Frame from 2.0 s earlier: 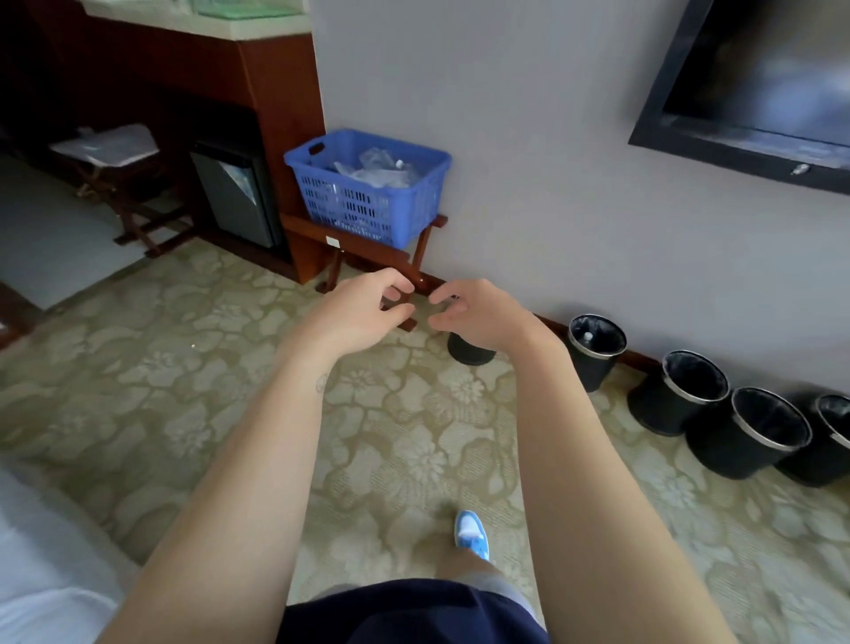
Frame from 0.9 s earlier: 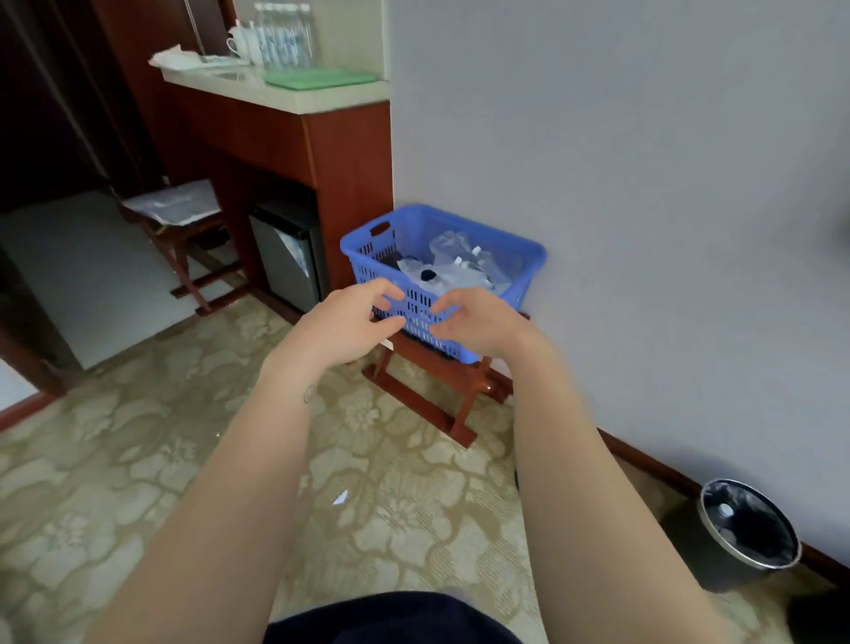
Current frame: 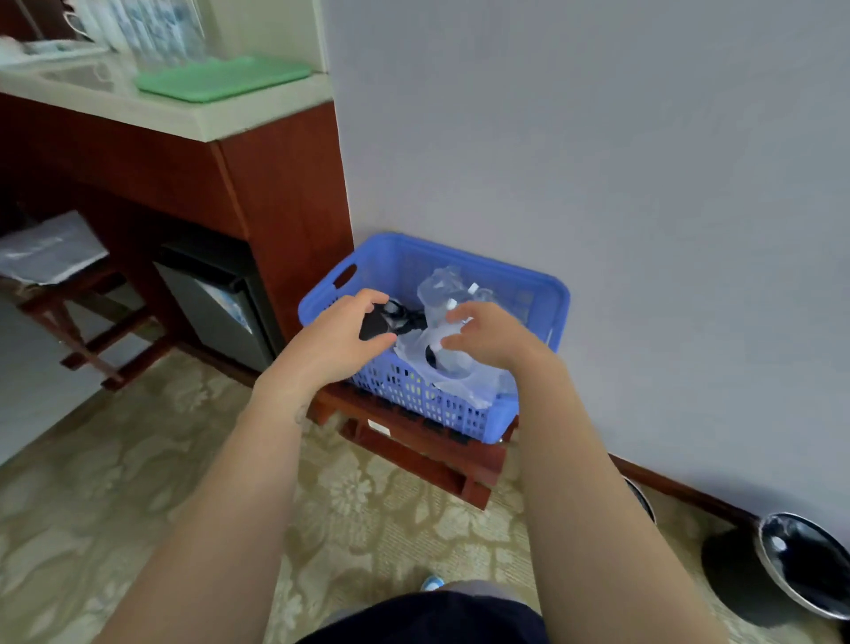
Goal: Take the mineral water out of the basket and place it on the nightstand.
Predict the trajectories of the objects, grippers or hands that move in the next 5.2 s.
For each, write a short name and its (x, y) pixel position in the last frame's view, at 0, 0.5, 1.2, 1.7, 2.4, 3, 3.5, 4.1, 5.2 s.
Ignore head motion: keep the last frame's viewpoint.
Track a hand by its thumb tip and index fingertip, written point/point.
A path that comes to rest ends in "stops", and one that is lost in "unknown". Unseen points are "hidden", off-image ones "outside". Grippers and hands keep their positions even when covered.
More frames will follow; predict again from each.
clear water bottle with white cap: (467, 319) (467, 319) (467, 319) (462, 315) (468, 318) (491, 262) (558, 243) (766, 450) hidden
clear water bottle with red-marked label: (483, 300) (483, 300) (483, 300) (478, 295) (481, 298) (518, 268) (579, 262) (787, 528) hidden
left hand: (392, 331)/(385, 293) (434, 280)/(436, 259) (447, 269)/(461, 263) (451, 295)/(460, 292) (467, 301)/(471, 294) (504, 249)/(501, 240) (591, 206)/(592, 194) outside unknown
right hand: (440, 341)/(444, 318) (463, 307)/(470, 299) (468, 288)/(477, 284) (480, 293)/(485, 286) (488, 291)/(487, 284) (525, 254)/(533, 248) (602, 223)/(646, 222) outside unknown

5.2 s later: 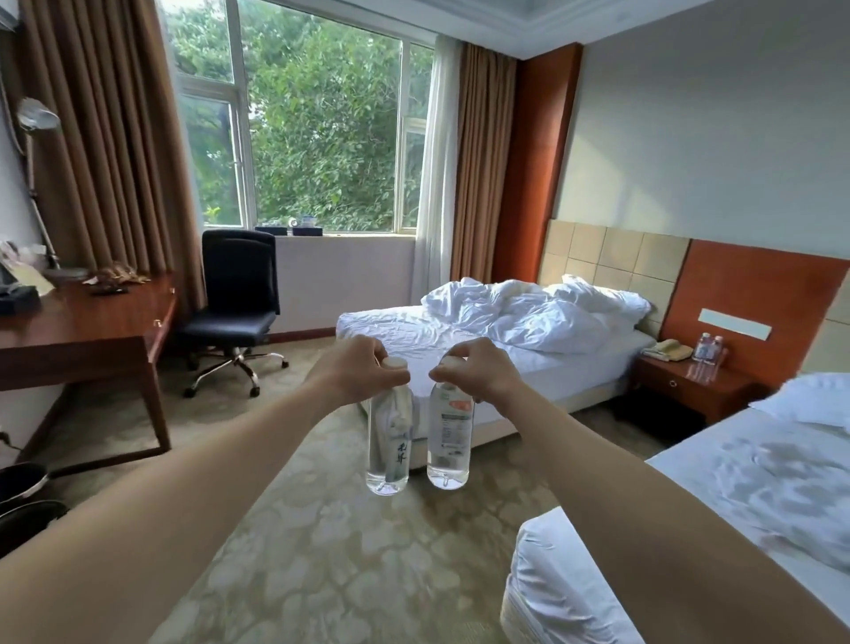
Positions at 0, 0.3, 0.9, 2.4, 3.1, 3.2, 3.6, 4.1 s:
clear water bottle with white cap: (389, 433) (407, 370) (479, 330) (566, 308) (629, 303) (636, 303) (667, 296) (690, 303)
clear water bottle with red-marked label: (450, 430) (451, 361) (513, 326) (590, 305) (652, 303) (658, 304) (680, 294) (705, 301)
left hand: (405, 375)/(383, 377) (423, 328)/(409, 329) (492, 302)/(484, 301) (579, 297)/(576, 295) (643, 294)/(638, 295) (648, 295)/(643, 295) (676, 293)/(675, 290) (702, 299)/(701, 298)
right hand: (433, 373)/(439, 376) (445, 322)/(450, 326) (507, 302)/(511, 304) (594, 297)/(595, 296) (655, 298)/(658, 297) (660, 299)/(662, 298) (684, 294)/(687, 292) (707, 300)/(710, 299)

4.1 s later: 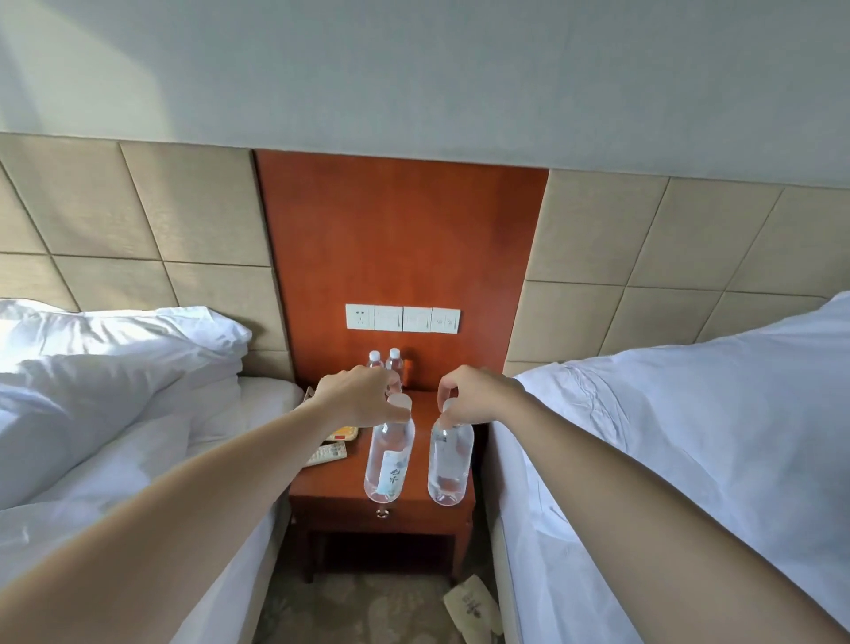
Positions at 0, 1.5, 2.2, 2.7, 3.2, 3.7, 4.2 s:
clear water bottle with white cap: (389, 453) (387, 374) (391, 370) (390, 358) hidden hidden hidden
clear water bottle with red-marked label: (450, 457) (402, 365) (403, 366) (406, 353) hidden hidden hidden
left hand: (412, 413)/(398, 389) (392, 373)/(390, 368) (394, 371)/(392, 360) (400, 345)/(398, 335) (558, 304)/(567, 288) outside unknown
right hand: (437, 424)/(439, 411) (409, 368)/(404, 363) (408, 366)/(403, 363) (429, 342)/(428, 337) (607, 331)/(618, 325) unknown

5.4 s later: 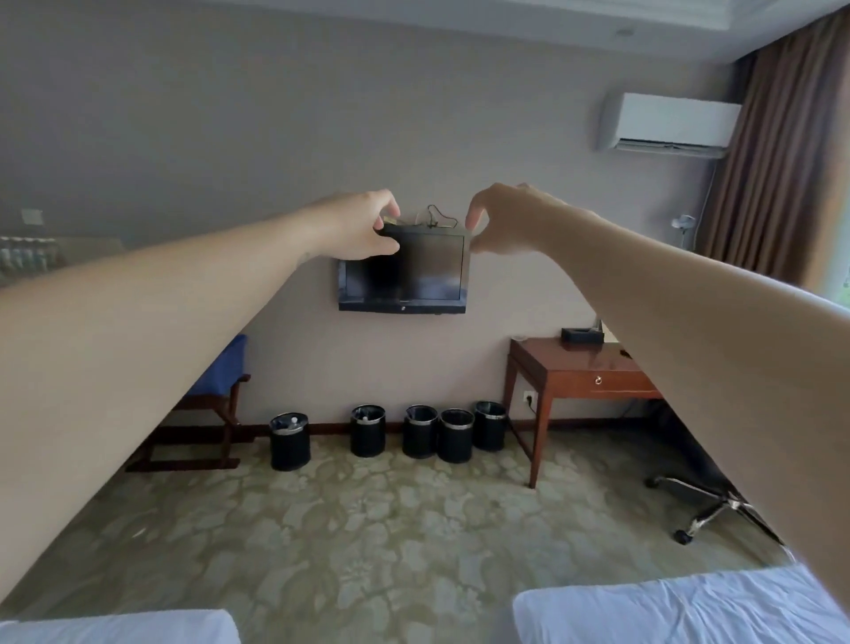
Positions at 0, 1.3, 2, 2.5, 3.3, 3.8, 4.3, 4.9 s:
left hand: (396, 241)/(394, 216) (310, 307)/(307, 293) (268, 302)/(260, 290) (219, 294)/(211, 281) (188, 285)/(181, 274) (177, 288)/(172, 278) (162, 288)/(162, 279) (187, 303)/(189, 298)
right hand: (477, 243)/(465, 227) (348, 302)/(345, 297) (304, 296)/(302, 293) (255, 289)/(253, 284) (216, 279)/(213, 276) (206, 283)/(204, 281) (188, 284)/(188, 282) (203, 298)/(205, 298)

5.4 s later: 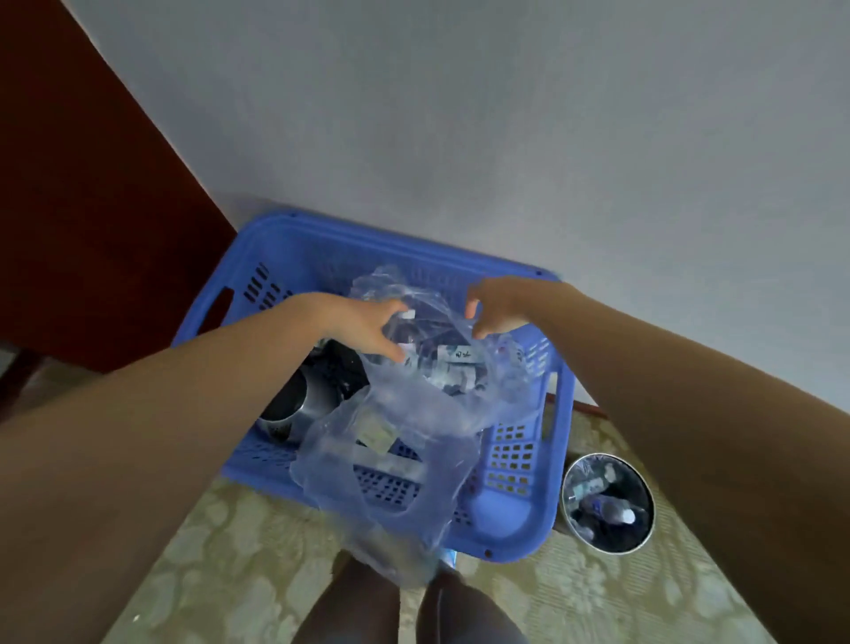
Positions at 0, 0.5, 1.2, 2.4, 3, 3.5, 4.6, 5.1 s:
clear water bottle with calligraphy label: hidden (412, 326) (387, 361) (413, 314) (687, 318) hidden hidden hidden
clear water bottle with calligraphy label: (446, 377) (446, 377) (452, 376) (453, 338) (779, 332) hidden hidden hidden
left hand: (405, 356)/(404, 303) (396, 351)/(410, 341) (402, 327)/(423, 316) (420, 305)/(411, 285) (796, 226)/(702, 220) unknown
right hand: (475, 336)/(474, 326) (437, 374)/(437, 360) (399, 371)/(398, 336) (446, 300)/(482, 297) (834, 342)/(802, 356) unknown

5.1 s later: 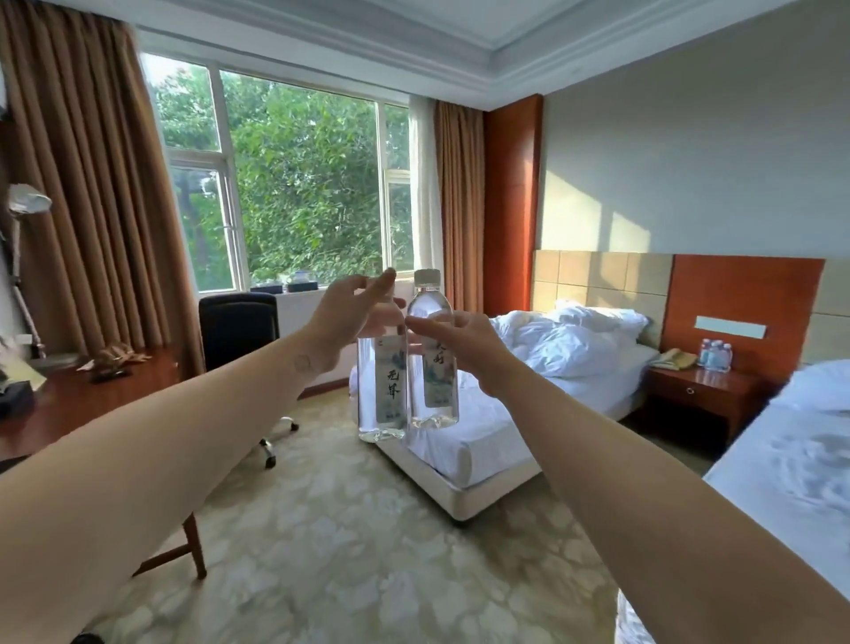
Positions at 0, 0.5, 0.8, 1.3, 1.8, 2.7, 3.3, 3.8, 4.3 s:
clear water bottle with calligraphy label: (382, 369) (496, 333) (550, 316) (593, 318) (597, 303) (581, 294) (615, 287) (625, 290) (629, 279)
clear water bottle with calligraphy label: (432, 353) (537, 324) (586, 307) (625, 313) (624, 301) (603, 293) (637, 282) (645, 286) (646, 276)
left hand: (394, 272)/(392, 294) (503, 257)/(499, 274) (557, 250)/(550, 265) (605, 261)/(599, 275) (608, 256)/(603, 267) (590, 256)/(589, 263) (622, 253)/(619, 260) (633, 260)/(630, 266) (639, 253)/(638, 259)
right hand: (405, 324)/(422, 341) (517, 294)/(532, 275) (567, 283)/(578, 265) (611, 293)/(620, 277) (610, 282)/(630, 268) (591, 277)/(612, 268) (625, 267)/(644, 259) (635, 272)/(647, 267) (637, 265)/(647, 259)

